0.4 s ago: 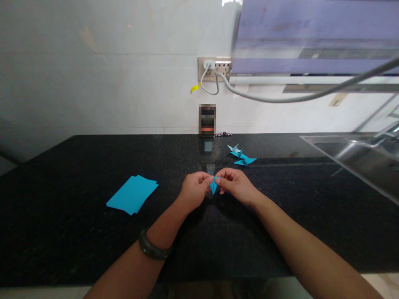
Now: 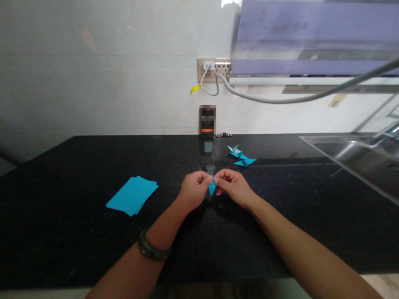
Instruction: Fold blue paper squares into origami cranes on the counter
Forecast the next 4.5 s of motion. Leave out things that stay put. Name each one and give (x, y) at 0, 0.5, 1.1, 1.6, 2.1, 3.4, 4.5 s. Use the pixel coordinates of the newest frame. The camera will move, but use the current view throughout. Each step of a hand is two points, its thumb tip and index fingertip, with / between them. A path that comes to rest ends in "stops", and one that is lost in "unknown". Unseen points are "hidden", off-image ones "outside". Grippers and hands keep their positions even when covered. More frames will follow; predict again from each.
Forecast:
partly folded blue origami paper: (212, 186) (214, 186) (215, 185) (211, 177) (213, 180) (215, 178) (214, 186)
left hand: (213, 178)/(212, 183) (217, 179)/(215, 185) (217, 184)/(216, 191) (211, 178)/(210, 185) (215, 181)/(214, 188) (211, 171)/(214, 176) (214, 181)/(210, 177)

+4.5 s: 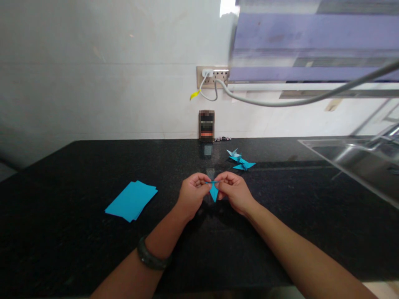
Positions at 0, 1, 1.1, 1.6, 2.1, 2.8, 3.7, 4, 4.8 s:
partly folded blue origami paper: (214, 191) (215, 188) (214, 189) (214, 190) (212, 187) (213, 186) (216, 180) (208, 185) (210, 182)
left hand: (213, 186)/(210, 182) (213, 181)/(212, 184) (213, 182)/(213, 185) (216, 185)/(214, 186) (215, 182)/(214, 184) (217, 188)/(217, 196) (208, 178)/(208, 181) (204, 172)/(204, 178) (214, 182)/(210, 177)
right hand: (214, 185)/(215, 183) (216, 180)/(214, 180) (214, 182)/(214, 184) (214, 181)/(216, 185) (213, 179)/(217, 185) (213, 181)/(217, 187) (222, 175)/(220, 166) (212, 189)/(209, 180) (213, 183)/(214, 187)

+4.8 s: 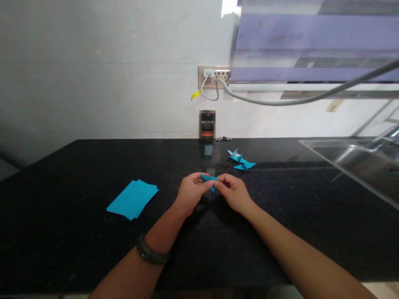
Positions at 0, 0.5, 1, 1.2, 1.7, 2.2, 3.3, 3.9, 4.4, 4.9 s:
left hand: (214, 182)/(210, 177) (208, 184)/(213, 181) (214, 182)/(211, 178) (211, 178)/(210, 176) (206, 173)/(210, 176) (211, 175)/(215, 181) (212, 182)/(213, 184) (206, 176)/(208, 179) (214, 187)/(213, 176) (214, 185)/(210, 177)
right hand: (214, 182)/(214, 186) (217, 178)/(219, 185) (218, 179)/(217, 173) (217, 178)/(210, 168) (216, 180)/(207, 173) (218, 180)/(216, 180) (217, 190)/(210, 189) (211, 198)/(207, 194) (214, 183)/(215, 182) (214, 181)/(216, 185)

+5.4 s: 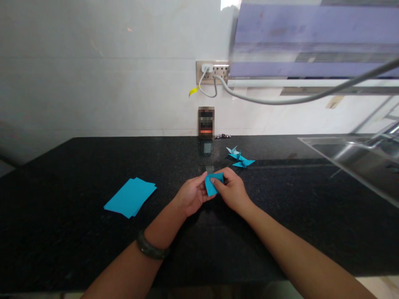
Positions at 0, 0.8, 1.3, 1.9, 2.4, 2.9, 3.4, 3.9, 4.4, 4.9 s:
partly folded blue origami paper: (212, 184) (213, 182) (213, 187) (208, 176) (208, 182) (209, 184) (207, 187) stops
left hand: (207, 173)/(214, 177) (213, 177)/(215, 180) (215, 180)/(213, 184) (205, 174)/(203, 169) (207, 173)/(206, 175) (204, 171)/(206, 172) (209, 175)/(209, 176) (207, 173)/(207, 171) (205, 172)/(205, 176) (199, 166)/(205, 175)
right hand: (214, 179)/(213, 179) (214, 174)/(214, 175) (214, 175)/(214, 178) (214, 179)/(216, 180) (211, 179)/(208, 176) (211, 179)/(207, 175) (209, 181)/(207, 180) (208, 180)/(209, 181) (207, 184)/(207, 184) (207, 184)/(208, 185)

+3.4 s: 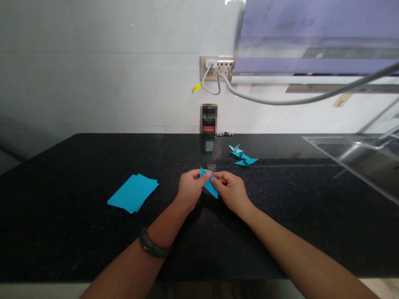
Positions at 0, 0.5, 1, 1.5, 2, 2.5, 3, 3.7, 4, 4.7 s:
left hand: (212, 173)/(212, 174) (210, 171)/(210, 169) (208, 169)/(207, 173) (202, 163)/(208, 172) (212, 174)/(210, 181) (210, 172)/(212, 178) (209, 171)/(211, 176) (215, 177)/(211, 179) stops

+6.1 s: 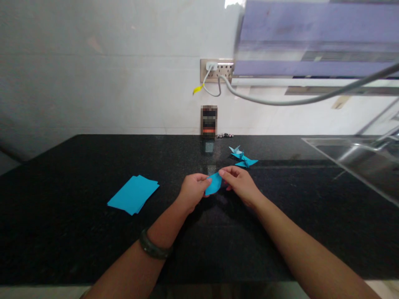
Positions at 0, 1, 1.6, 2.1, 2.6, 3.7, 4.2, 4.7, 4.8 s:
partly folded blue origami paper: (213, 184) (209, 176) (210, 178) (211, 182) (213, 182) (218, 180) (218, 179) (216, 184) (214, 184)
left hand: (213, 179)/(213, 181) (208, 173)/(207, 174) (212, 176)/(211, 179) (212, 178)/(212, 181) (212, 174)/(214, 183) (218, 181)/(213, 181) (218, 182)/(214, 183) (216, 176)/(218, 179) (214, 173)/(217, 180)
right hand: (220, 172)/(220, 174) (219, 170)/(215, 177) (215, 175)/(212, 178) (213, 178)/(214, 182) (216, 178)/(216, 184) (221, 175)/(219, 174) (224, 173)/(219, 175) (221, 172)/(219, 176) (219, 174)/(216, 177)

